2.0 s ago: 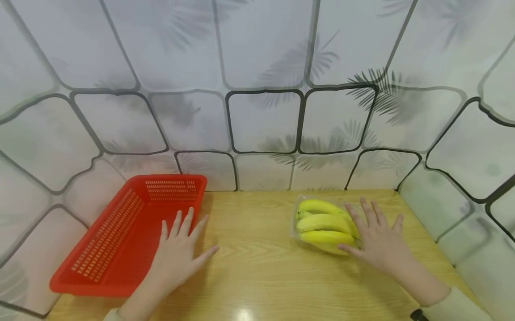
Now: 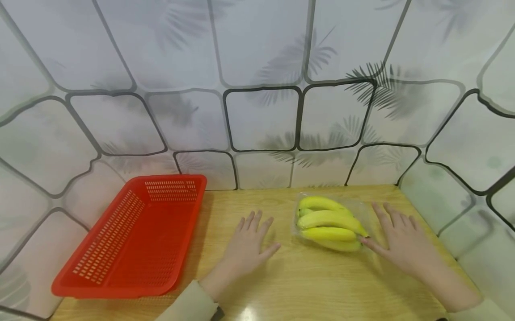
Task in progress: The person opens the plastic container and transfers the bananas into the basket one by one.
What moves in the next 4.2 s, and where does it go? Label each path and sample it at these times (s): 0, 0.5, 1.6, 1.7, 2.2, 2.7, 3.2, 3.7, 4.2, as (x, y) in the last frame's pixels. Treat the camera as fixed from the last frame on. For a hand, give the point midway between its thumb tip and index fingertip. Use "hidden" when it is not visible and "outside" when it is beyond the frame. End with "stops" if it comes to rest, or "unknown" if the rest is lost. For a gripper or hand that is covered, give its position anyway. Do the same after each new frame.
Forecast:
clear plastic container of bananas: (332, 224) (332, 224) (332, 224) (332, 224) (331, 223) (330, 222) (322, 223) (313, 222) (303, 224)
left hand: (276, 230) (283, 232) (298, 227) (298, 226) (302, 225) (302, 226) (295, 230) (287, 234) (278, 233)
right hand: (365, 220) (365, 226) (358, 226) (358, 226) (354, 227) (352, 226) (344, 226) (335, 225) (326, 226)

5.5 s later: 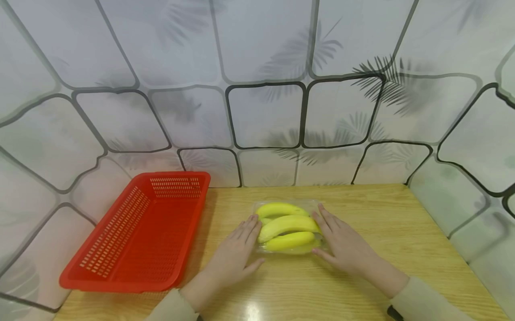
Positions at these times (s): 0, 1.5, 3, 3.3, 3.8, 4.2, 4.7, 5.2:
clear plastic container of bananas: (287, 227) (275, 230) stops
left hand: (263, 240) (250, 244) (249, 244) unknown
right hand: (312, 229) (300, 232) (299, 234) (299, 235) (300, 236) (300, 235) (300, 232) (290, 230)

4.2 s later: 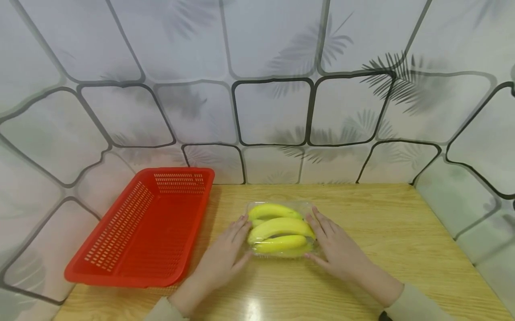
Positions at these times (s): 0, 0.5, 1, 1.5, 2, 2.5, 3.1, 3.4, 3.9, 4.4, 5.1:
left hand: (253, 235) (245, 231) (238, 232) (236, 235) (237, 237) (239, 240) (237, 238) (238, 239) (240, 243) stops
right hand: (305, 234) (305, 231) (295, 229) (281, 233) (268, 238) (255, 239) (246, 239) (244, 240) stops

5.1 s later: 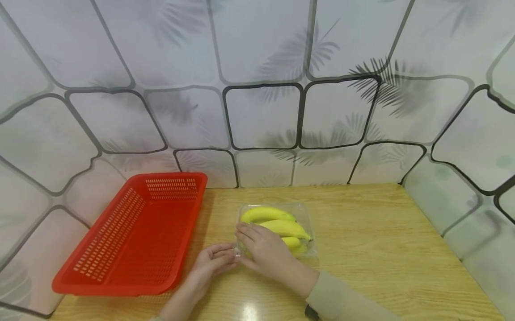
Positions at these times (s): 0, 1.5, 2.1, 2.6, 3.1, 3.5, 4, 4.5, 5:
left hand: (234, 250) (235, 250) (235, 251) (235, 251) (235, 250) (234, 250) (240, 256) (253, 264) (261, 267)
right hand: (236, 245) (234, 244) (234, 245) (233, 244) (233, 243) (235, 243) (241, 241) (252, 239) (263, 237)

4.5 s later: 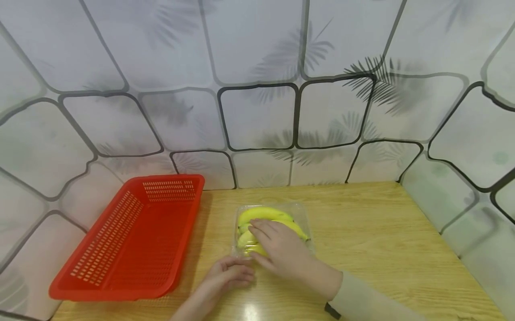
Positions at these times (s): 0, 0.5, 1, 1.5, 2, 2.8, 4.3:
left hand: (250, 265) (259, 269) (271, 271) (286, 274) (292, 270) (299, 267) (304, 259)
right hand: (249, 241) (261, 238) (273, 235) (288, 228) (303, 224) (317, 229) (308, 239)

